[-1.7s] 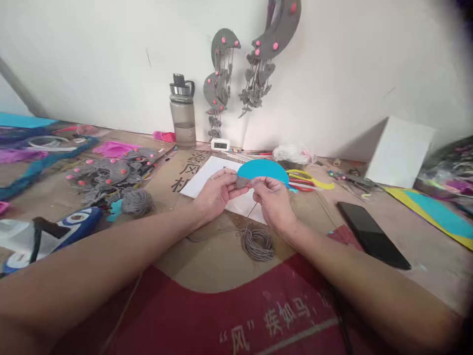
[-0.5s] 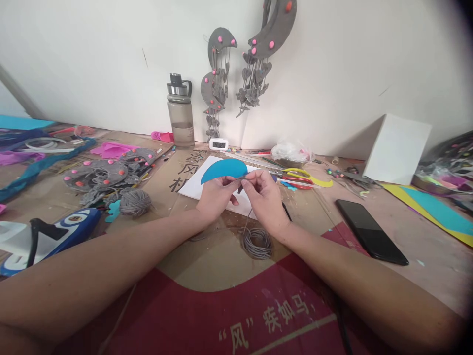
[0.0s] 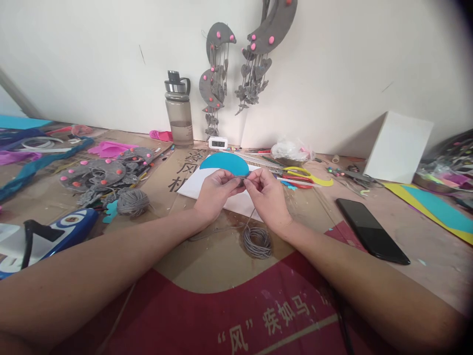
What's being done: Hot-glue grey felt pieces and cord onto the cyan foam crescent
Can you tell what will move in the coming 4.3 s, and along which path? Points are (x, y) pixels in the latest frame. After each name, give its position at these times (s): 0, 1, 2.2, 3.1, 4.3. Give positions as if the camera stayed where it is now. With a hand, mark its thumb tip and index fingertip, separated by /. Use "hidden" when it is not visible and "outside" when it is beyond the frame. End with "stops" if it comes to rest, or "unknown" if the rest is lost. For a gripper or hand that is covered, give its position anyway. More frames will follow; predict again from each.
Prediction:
cyan foam crescent: (225, 163) (218, 159) (218, 159) (216, 158) (215, 156)
blue hot glue gun: (267, 176) (253, 172) (257, 171) hidden (256, 173)
left hand: (244, 178)/(235, 180) (236, 171)/(229, 177) (236, 172)/(229, 177) (234, 171)/(229, 176) (231, 171)/(228, 176)
right hand: (247, 182)/(250, 183) (262, 166)/(263, 174) (266, 165)/(271, 169) unknown

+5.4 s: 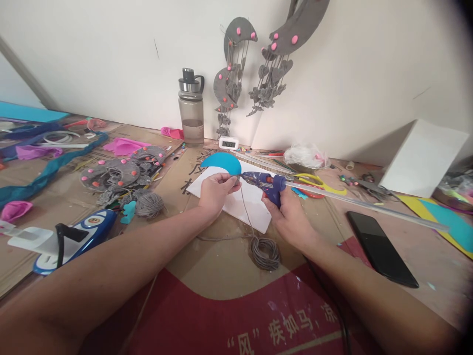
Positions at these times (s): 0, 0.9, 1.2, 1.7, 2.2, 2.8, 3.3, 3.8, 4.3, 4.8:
blue hot glue gun: (267, 183) (267, 184) (267, 183) (271, 181) (269, 183) (268, 184) (266, 184) (275, 177) (273, 184) (283, 187)
right hand: (266, 198)/(266, 188) (264, 199)/(265, 188) (265, 198)/(265, 187) (267, 196)/(268, 182) (266, 198)/(267, 185) (265, 198)/(265, 185) (263, 199)/(263, 187) (271, 191)/(271, 182) (273, 190)/(282, 192) (237, 187)/(248, 182)

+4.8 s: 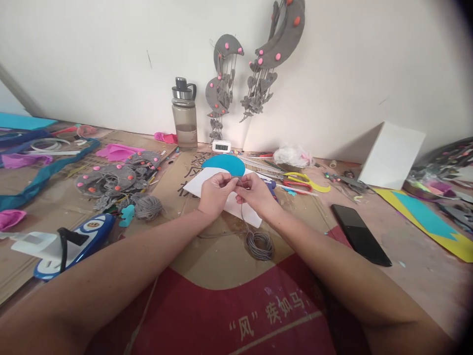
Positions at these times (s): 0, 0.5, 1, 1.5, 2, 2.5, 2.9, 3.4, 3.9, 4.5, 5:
cyan foam crescent: (225, 163) (226, 162) (228, 162) (228, 162) (227, 164) (232, 164) (252, 169) (250, 169) (248, 170) (249, 172) (242, 161)
left hand: (238, 180)/(234, 184) (241, 178)/(238, 181) (240, 178)/(239, 183) (239, 178)/(236, 183) (238, 180)/(232, 183) (242, 181)/(233, 180) (241, 180)/(235, 181) (240, 180)/(233, 181) (237, 178)/(232, 178) (238, 180)/(233, 181) (227, 174)/(225, 176)
right hand: (232, 186)/(241, 182) (249, 177)/(245, 183) (250, 176)/(250, 179) (250, 177)/(249, 180) (246, 176)/(247, 182) (245, 178)/(246, 183) (244, 180)/(245, 183) (246, 180)/(246, 183) (243, 183)/(242, 185) (246, 181)/(245, 184) (241, 189)/(239, 192)

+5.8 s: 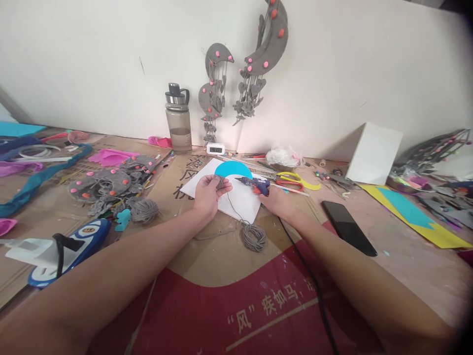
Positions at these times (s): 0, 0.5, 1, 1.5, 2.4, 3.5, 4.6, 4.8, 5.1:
blue hot glue gun: (259, 184) (283, 167) (250, 177) (246, 180) (252, 182) (268, 180) (265, 189) stops
right hand: (258, 194)/(265, 196) (274, 185)/(280, 176) (253, 193)/(251, 180) (248, 193)/(247, 182) (254, 196)/(253, 183) (269, 192)/(271, 192) (223, 180)/(226, 182) (226, 179)/(227, 184) unknown

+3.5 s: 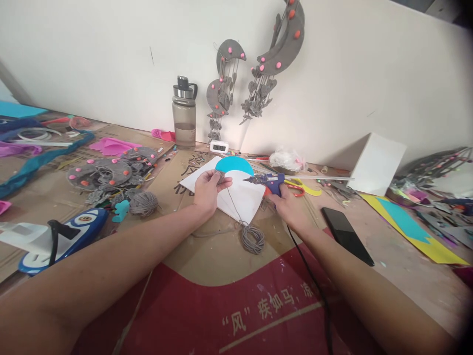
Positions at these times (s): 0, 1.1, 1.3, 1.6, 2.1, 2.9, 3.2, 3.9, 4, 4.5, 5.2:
cyan foam crescent: (234, 164) (238, 167) (239, 166) (239, 168) (241, 168) (245, 170) (247, 167) (258, 163) (258, 162) (250, 166) (221, 163)
blue hot glue gun: (271, 181) (268, 190) stops
left hand: (221, 171)/(220, 176) (224, 175)/(221, 176) (225, 174)/(222, 176) (228, 174)/(223, 176) (229, 175)/(223, 177) (228, 172)/(225, 176) (228, 174)/(231, 174) (230, 172)/(226, 180) (230, 173)/(227, 181) (238, 185)/(232, 178) (234, 178)/(227, 179)
right hand: (271, 194)/(272, 194) (226, 178)/(229, 180) (229, 177)/(229, 182) unknown

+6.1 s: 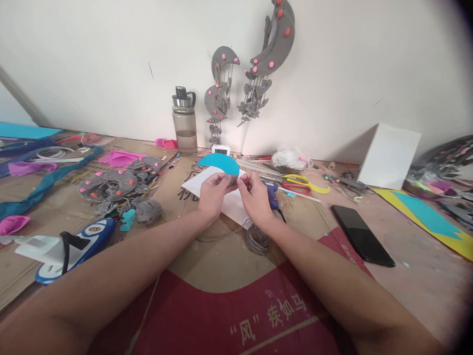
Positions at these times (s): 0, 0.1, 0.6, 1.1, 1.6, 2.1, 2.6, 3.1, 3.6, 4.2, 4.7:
blue hot glue gun: (272, 191) (272, 191) (272, 191) (272, 191) (264, 185) (276, 180) (262, 183) (258, 186) (261, 186) (266, 183) (263, 178)
right hand: (240, 181)/(241, 182) (241, 179)/(240, 183) (239, 180)/(239, 183) (265, 169)/(265, 175) (262, 188)/(270, 195) (271, 193)/(273, 191) (259, 199)/(257, 191) (257, 199)/(257, 198) (260, 199)/(259, 195) (264, 197)/(264, 194) (261, 186)/(267, 188)

